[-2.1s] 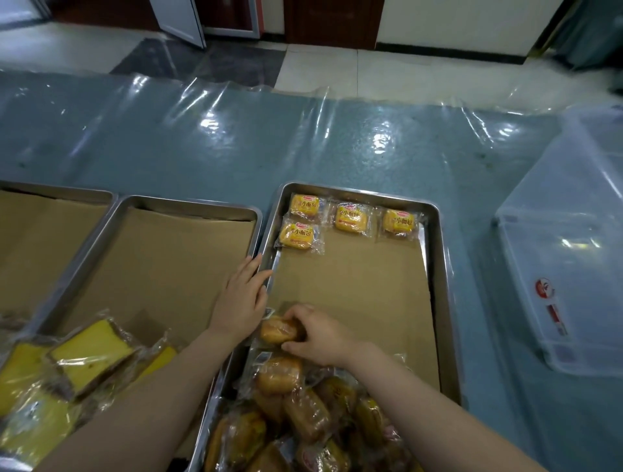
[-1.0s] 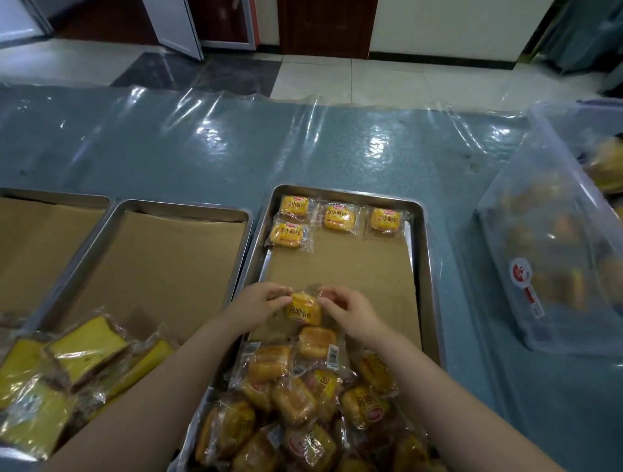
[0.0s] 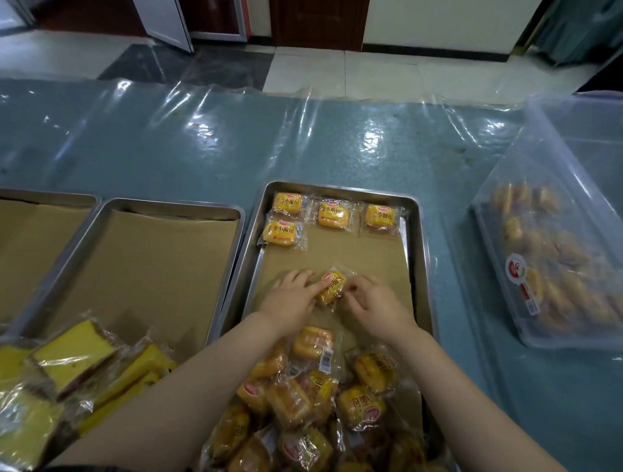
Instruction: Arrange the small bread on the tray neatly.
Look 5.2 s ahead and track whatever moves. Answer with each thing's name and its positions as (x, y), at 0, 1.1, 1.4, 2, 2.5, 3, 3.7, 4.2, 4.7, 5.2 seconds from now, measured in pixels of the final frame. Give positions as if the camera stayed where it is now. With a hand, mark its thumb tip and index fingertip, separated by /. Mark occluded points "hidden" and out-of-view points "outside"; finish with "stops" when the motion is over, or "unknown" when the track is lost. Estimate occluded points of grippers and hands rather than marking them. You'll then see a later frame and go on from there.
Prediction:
small wrapped bread: (332, 286) (333, 236) stops
small wrapped bread: (375, 371) (375, 371) (375, 371) (371, 371) (381, 340) (386, 280) (381, 249) stops
small wrapped bread: (313, 344) (313, 344) (313, 344) (313, 344) (313, 344) (313, 344) (313, 344) (310, 341) (317, 339) (319, 332)
left hand: (313, 297)/(330, 273) (288, 298)/(290, 269) (288, 297)/(290, 269) (310, 319)/(303, 295) (313, 321)/(303, 295) (311, 320)/(304, 294) (307, 318)/(305, 294) (294, 330)/(303, 311) (308, 357)/(309, 322) (287, 314)/(282, 295)
right hand: (347, 291)/(340, 286) (321, 262)/(326, 232) (326, 264)/(329, 232) (356, 338)/(364, 336) (397, 345)/(372, 319) (360, 307)/(378, 270) (364, 269)/(377, 238) (320, 362)/(313, 332) (335, 335)/(324, 331) (336, 347)/(321, 319)

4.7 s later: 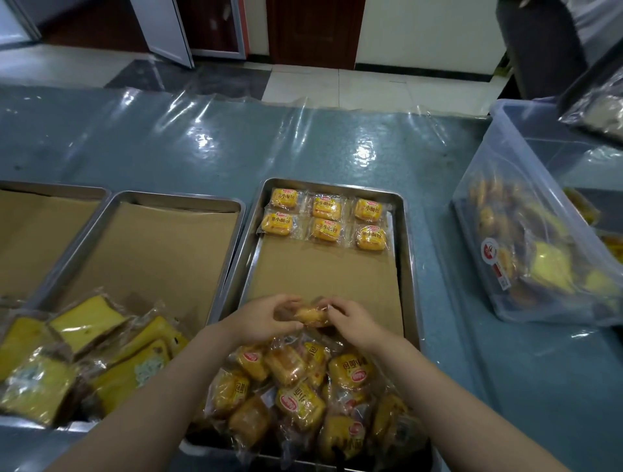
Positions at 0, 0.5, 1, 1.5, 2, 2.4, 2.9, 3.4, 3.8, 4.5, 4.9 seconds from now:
small wrapped bread: (311, 314) (312, 306) (299, 282) (269, 247) (274, 249) stops
small wrapped bread: (266, 331) (266, 331) (265, 304) (263, 298) (257, 298) (262, 299) (279, 300) (308, 297) (324, 293) (323, 285) (320, 258)
left hand: (302, 325)/(304, 297) (283, 291)/(279, 276) (259, 285)/(238, 254) (256, 280)/(238, 253) (253, 280)/(240, 253) (251, 291)/(258, 271) (264, 318)/(280, 290) (298, 288)/(302, 275) (303, 295)/(315, 266) (310, 291)/(319, 263) (308, 286)/(317, 258)
right hand: (326, 307)/(317, 305) (327, 316)/(314, 293) (304, 310)/(293, 276) (270, 269)/(263, 241) (270, 293)/(261, 274) (272, 315)/(267, 284) (283, 310)/(287, 297) (306, 300)/(315, 307) (333, 291)/(338, 295) (334, 304)/(328, 281) (325, 284)/(325, 255)

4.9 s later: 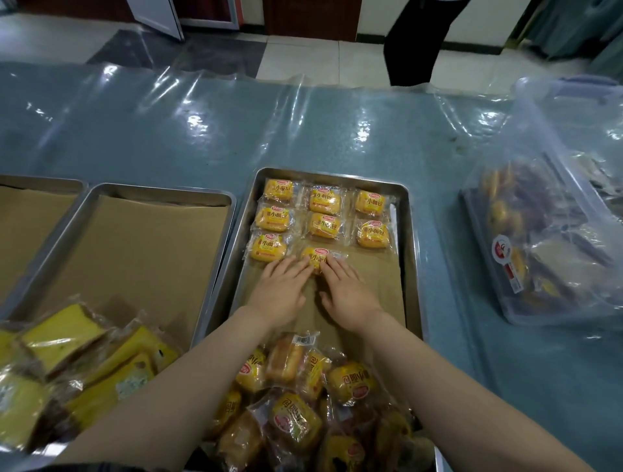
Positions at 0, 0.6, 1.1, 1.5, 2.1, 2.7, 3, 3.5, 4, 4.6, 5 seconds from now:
small wrapped bread: (350, 381) (350, 381) (350, 381) (349, 378) (353, 367) (354, 328) (360, 322) (368, 286) (371, 263) (369, 268) (369, 268)
small wrapped bread: (286, 358) (286, 358) hidden hidden hidden hidden hidden hidden hidden (290, 342) (287, 355)
left hand: (304, 289)/(314, 259) (300, 294)/(308, 258) (329, 349)/(345, 340) (332, 372)/(349, 359) (343, 387)/(355, 364) (341, 360)/(348, 330) (349, 357)/(349, 317) (334, 344)/(328, 308) (324, 346)/(319, 313) (302, 348)/(296, 311) (293, 380)/(291, 336)
right hand: (323, 288)/(323, 255) (334, 285)/(335, 254) (355, 340)/(345, 332) (362, 372)/(365, 347) (362, 338)/(364, 342) (371, 339)/(347, 308) (367, 343)/(352, 319) (363, 313)/(366, 277) (359, 287)/(366, 255) (341, 339)/(327, 307) (320, 359)/(304, 326)

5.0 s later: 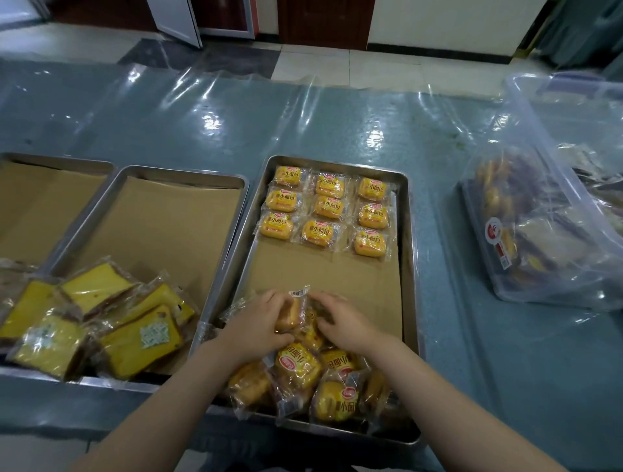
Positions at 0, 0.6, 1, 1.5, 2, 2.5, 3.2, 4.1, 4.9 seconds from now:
small wrapped bread: (291, 311) (282, 293) (276, 285) (270, 255) stops
small wrapped bread: (311, 333) (311, 333) (311, 333) (311, 333) (311, 333) (310, 327) (318, 285) (314, 265) (316, 265)
small wrapped bread: (341, 361) (341, 361) (341, 361) (341, 361) (341, 361) (341, 361) (341, 361) (341, 361) (346, 347)
small wrapped bread: (254, 316) (254, 316) (254, 316) (254, 316) (254, 316) (265, 326) (264, 322) (265, 324) (258, 315)
left hand: (296, 334)/(295, 297) (265, 282)/(264, 269) (268, 290)/(276, 276) (260, 272)/(263, 246) (259, 279)/(267, 255) (272, 322)/(283, 312) (265, 327)/(281, 305) (259, 327)/(280, 306) (334, 349)/(334, 343)
right hand: (321, 318)/(307, 290) (313, 315)/(301, 286) (291, 312)/(286, 278) (276, 284)/(275, 251) (293, 297)/(279, 277) (335, 332)/(310, 326) (333, 304)/(318, 280) (341, 297)/(324, 273) (350, 335)/(364, 307)

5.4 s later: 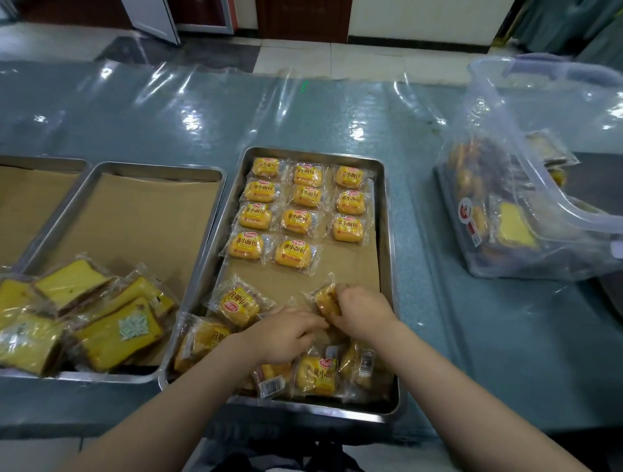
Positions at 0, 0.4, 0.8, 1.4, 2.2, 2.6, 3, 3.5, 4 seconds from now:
small wrapped bread: (327, 301) (337, 278) (340, 257) (347, 254) stops
small wrapped bread: (238, 305) (238, 305) (238, 305) (231, 295) (241, 303) (237, 295) (253, 287) (243, 282) (230, 278)
small wrapped bread: hidden (296, 329) (293, 327) (293, 327) (298, 310) (298, 315) (300, 311) (299, 304) (289, 285)
left hand: (315, 331)/(330, 320) (287, 315)/(299, 302) (284, 316)/(298, 298) (269, 308)/(284, 293) (246, 311)/(251, 299) (264, 310)/(258, 288) (242, 308)/(265, 298) (251, 320)/(262, 293) (245, 314)/(253, 277)
right hand: (330, 307)/(338, 293) (360, 290)/(344, 268) (356, 276)/(346, 244) (333, 276)/(315, 254) (289, 309)/(301, 283) (301, 298)/(307, 291) (306, 311)/(309, 295) (302, 308)/(293, 292) (290, 314)/(284, 275)

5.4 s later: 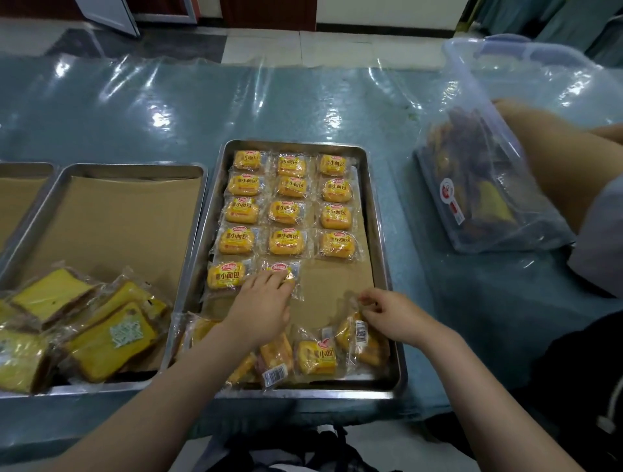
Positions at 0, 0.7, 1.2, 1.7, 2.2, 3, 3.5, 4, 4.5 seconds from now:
small wrapped bread: (348, 333) (345, 321) (331, 294) (323, 300) (332, 298) (340, 272) stops
small wrapped bread: (368, 346) (362, 345) (362, 345) (362, 345) (362, 345) (362, 345) (362, 345) (349, 338) (350, 329)
left hand: (290, 301)/(297, 276) (338, 322)/(345, 296) (329, 305)/(317, 261) (321, 295)/(325, 269) (338, 311)/(336, 279) (340, 306)/(338, 269) (318, 309)/(335, 274) (321, 346)/(320, 317) (313, 349)/(310, 322)
right hand: (363, 309)/(356, 296) (370, 333)/(353, 302) (349, 300)/(344, 287) (332, 312)/(329, 289) (345, 310)/(344, 297) (340, 304)/(346, 270) (369, 310)/(350, 290) (337, 358)/(340, 312) (354, 315)/(349, 314)

